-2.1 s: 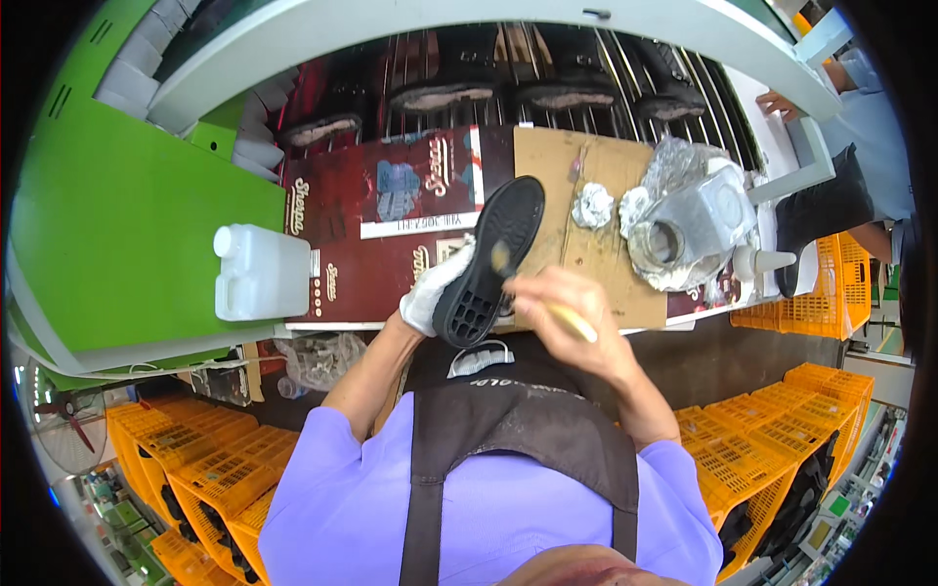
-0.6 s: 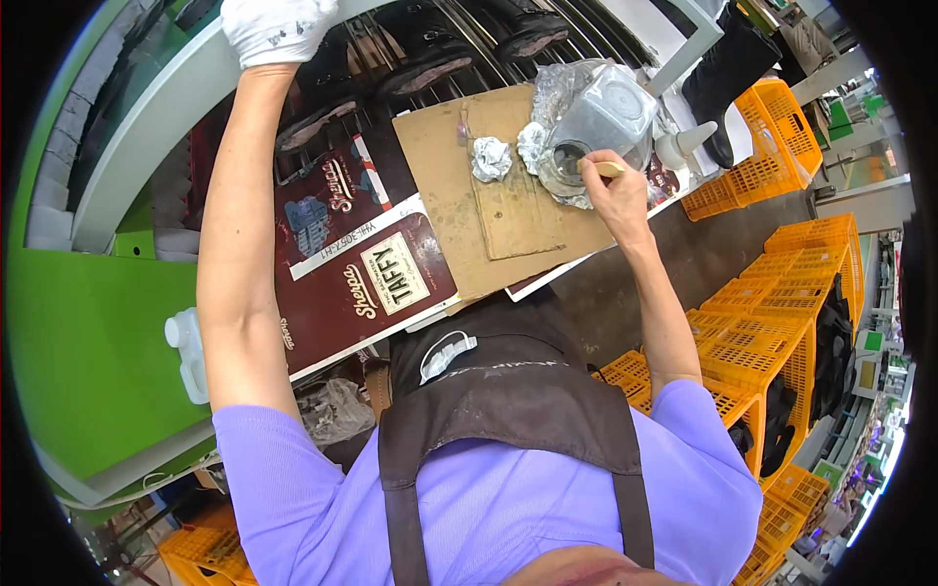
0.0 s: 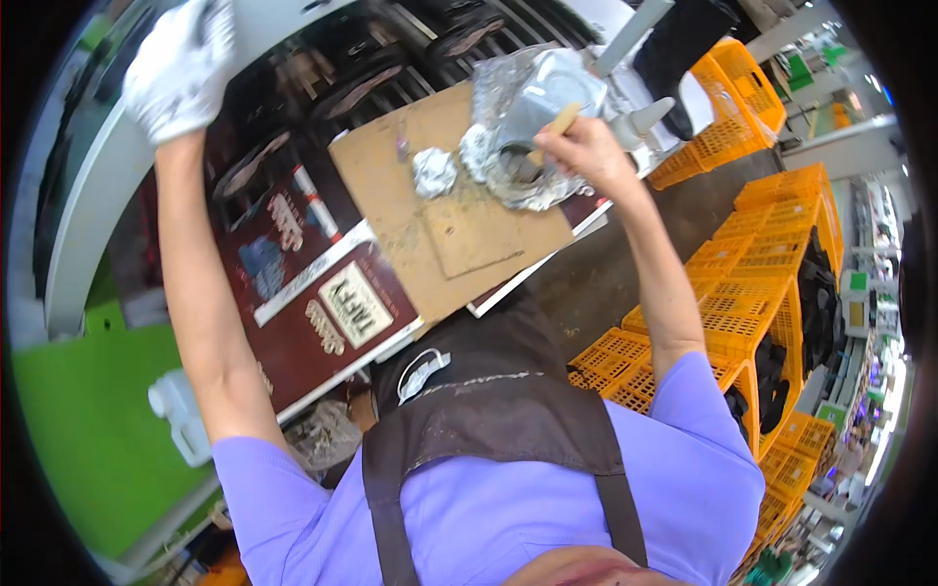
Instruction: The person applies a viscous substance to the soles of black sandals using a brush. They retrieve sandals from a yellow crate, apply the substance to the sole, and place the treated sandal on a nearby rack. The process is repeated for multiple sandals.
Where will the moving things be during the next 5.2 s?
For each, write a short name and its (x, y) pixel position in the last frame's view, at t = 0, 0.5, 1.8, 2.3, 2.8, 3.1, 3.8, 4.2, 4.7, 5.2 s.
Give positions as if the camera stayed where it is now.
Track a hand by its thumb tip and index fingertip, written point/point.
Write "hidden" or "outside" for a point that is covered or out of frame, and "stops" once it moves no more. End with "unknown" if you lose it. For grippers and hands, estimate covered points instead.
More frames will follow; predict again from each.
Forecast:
stack of black soles: hidden hidden hidden hidden hidden hidden hidden (806, 209) (815, 203) (829, 187)
left hand: (221, 10)/(201, 0) (201, 26)/(197, 16) (737, 200)/(721, 195) (789, 172)/(783, 163) (792, 162)/(784, 158) (794, 149)/(789, 148) (826, 181)/(824, 183) (806, 203)/(804, 199) (815, 200)/(813, 201) (829, 184)/(822, 190)
right hand: (539, 138)/(543, 148) (534, 174)/(558, 190) (773, 222)/(766, 221) (804, 196)/(800, 197) (819, 176)/(816, 178) (822, 171)/(819, 172) (808, 228)/(807, 244) (810, 230)/(810, 246) (825, 224)/(829, 232) (835, 199)/(833, 202)

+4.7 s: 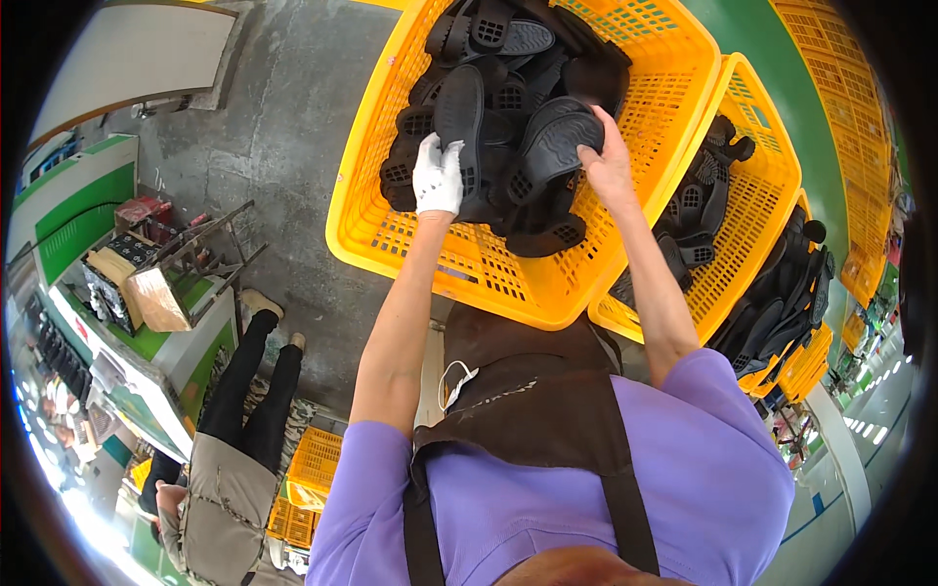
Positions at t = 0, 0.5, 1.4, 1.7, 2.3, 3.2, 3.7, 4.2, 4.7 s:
stack of black soles: (459, 135) (489, 254) (463, 269) (481, 323) (406, 330) hidden hidden (420, 322) (484, 398)
left hand: (458, 145)/(448, 136) (470, 257)/(486, 228) (405, 246)/(462, 232) (428, 331)/(470, 294) (357, 349)/(383, 293) unknown
right hand: (584, 147)/(591, 101) (514, 200)/(504, 167) (558, 180)/(522, 185) (469, 207)/(456, 197) (528, 256)/(519, 215) (465, 182)/(462, 171) (479, 131)/(484, 107) (531, 218)/(495, 190) (413, 329)/(386, 310)

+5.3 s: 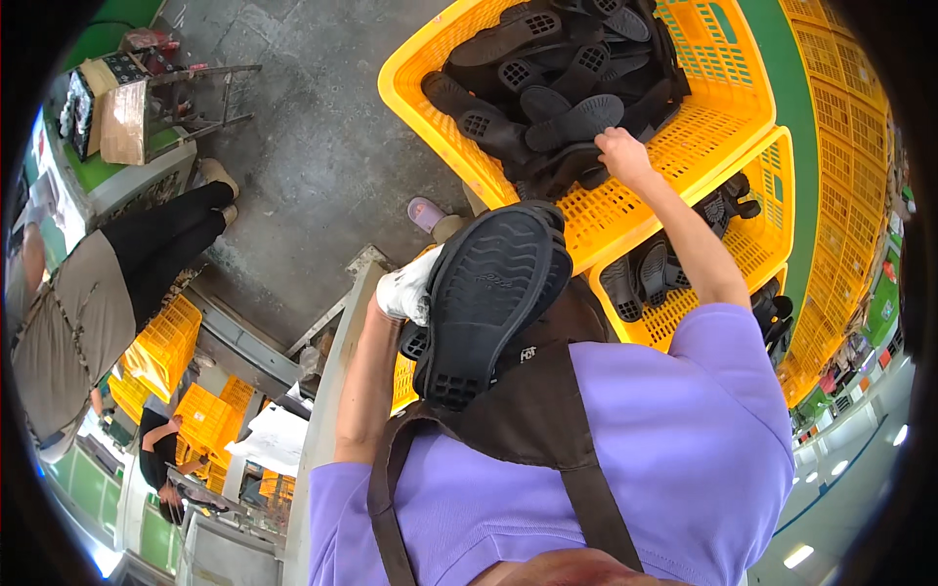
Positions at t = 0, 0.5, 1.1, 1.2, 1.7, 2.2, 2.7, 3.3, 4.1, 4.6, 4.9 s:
stack of black soles: (484, 303) (485, 302) (490, 294) (489, 295) (491, 294) (485, 295) (484, 296) (487, 296) (484, 342) (481, 419) (502, 469)
small bunch of black soles: hidden (577, 142) (605, 161) (600, 160) (595, 159) (537, 126) (564, 140) (592, 116) (587, 122) (561, 341) (492, 470)
left hand: (441, 324)/(477, 246) (450, 321)/(477, 243) (458, 311)/(479, 231) (459, 314)/(480, 231) (463, 315)/(485, 235) (450, 312)/(471, 242) (452, 317)/(469, 249) (459, 322)/(472, 249) (460, 371)/(444, 301) (478, 442)/(442, 405) (515, 474)/(480, 462)
right hand: (602, 159)/(600, 141) (602, 125)/(610, 105) (642, 150)/(641, 127) (638, 149)/(637, 129) (624, 150)/(622, 132) (531, 100)/(540, 70) (549, 121)/(563, 96) (592, 86)/(581, 74) (588, 108)/(584, 85) (489, 336)/(450, 326) (457, 482)/(459, 474)

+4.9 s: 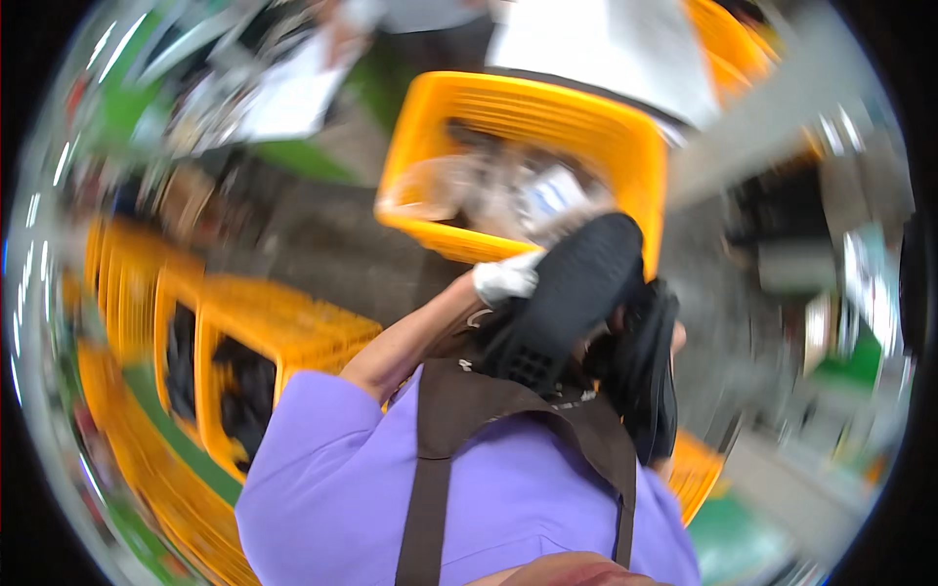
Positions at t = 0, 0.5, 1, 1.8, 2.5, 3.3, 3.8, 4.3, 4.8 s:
stack of black soles: (564, 300) (388, 273) (260, 267) (162, 197) (167, 135) (166, 127) stops
small bunch of black soles: (645, 369) (437, 243) (224, 222) (156, 156) (168, 131) (148, 127) hidden hidden hidden
black rubber sole: hidden hidden hidden hidden hidden hidden (148, 118) (172, 125) (172, 125)
left hand: (536, 301)/(568, 258) (343, 283)/(365, 243) (221, 301)/(239, 269) (140, 199)/(151, 187) (159, 125)/(160, 120) (154, 137)/(158, 134) stops
right hand: (671, 317)/(643, 289) (418, 199)/(385, 220) (210, 210)/(213, 236) (152, 147)/(150, 161) (169, 116)/(183, 108) (145, 141)/(149, 129) (145, 136)/(146, 125) (156, 142)/(158, 128) (163, 120)/(174, 115)

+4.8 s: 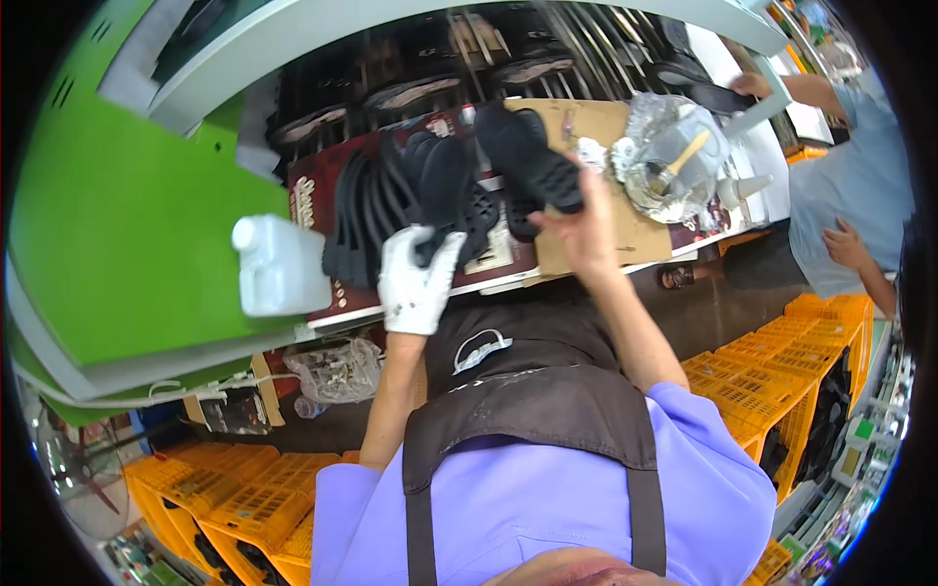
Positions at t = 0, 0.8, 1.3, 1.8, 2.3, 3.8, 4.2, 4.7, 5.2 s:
wooden-handled brush: (680, 161) (679, 162) (686, 174) (671, 187) (696, 202) (709, 191) (697, 182) (659, 179) (629, 189)
black rubber sole: (529, 158) (552, 154) stops
black rubber sole: (443, 193) (431, 180) (395, 197) (566, 168) (588, 180) (552, 136) (556, 156) (561, 172) (567, 173)
left hand: (455, 243)/(428, 236) (446, 219)/(399, 206) (409, 237)/(419, 184) (576, 196)/(573, 175) (553, 175)/(599, 188) (597, 163)/(574, 118) (598, 179)/(588, 150) (607, 197)/(585, 139) (608, 199)/(583, 142)
right hand: (577, 172)/(560, 160) (692, 145)/(692, 135) (683, 175)/(681, 179) (660, 177)/(664, 181) (681, 190)/(682, 195) (713, 195)/(708, 192) (710, 192)/(706, 174) (649, 192)/(667, 162) (623, 201)/(635, 172)

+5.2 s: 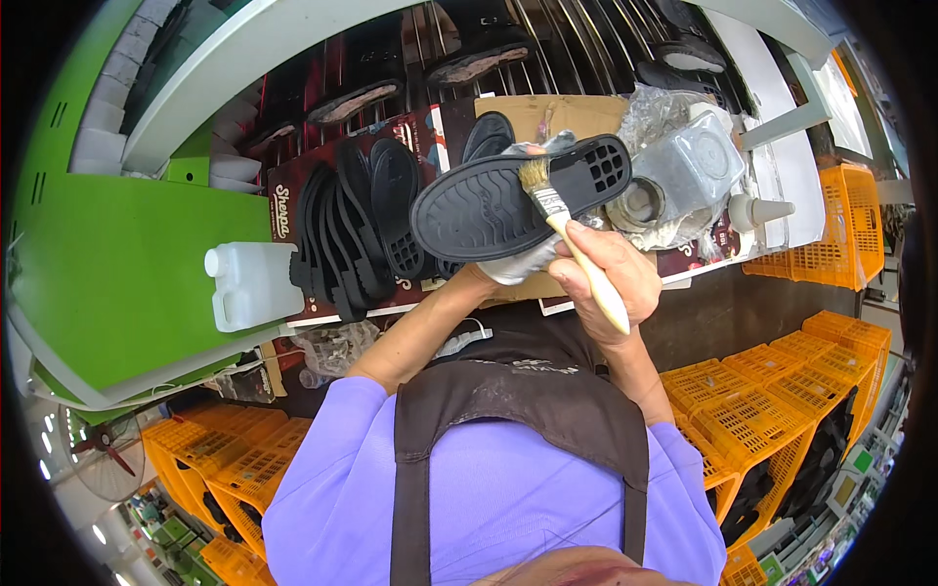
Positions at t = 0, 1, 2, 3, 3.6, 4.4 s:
wooden-handled brush: (572, 239) (555, 244) (584, 197) (542, 249) (532, 274) (508, 262)
black rubber sole: (520, 199) (534, 222) (522, 239) (492, 210) (491, 214) (506, 267)
left hand: (566, 232)/(545, 159) (562, 288)/(569, 265) (497, 254)/(539, 248) (439, 190)/(501, 191) (452, 179)/(502, 180) (503, 223)/(525, 262)
right hand: (547, 265)/(575, 224) (541, 264)/(553, 232) (579, 200)/(574, 181) (534, 265)/(532, 240) (535, 290)/(524, 266) (531, 284)/(504, 270)

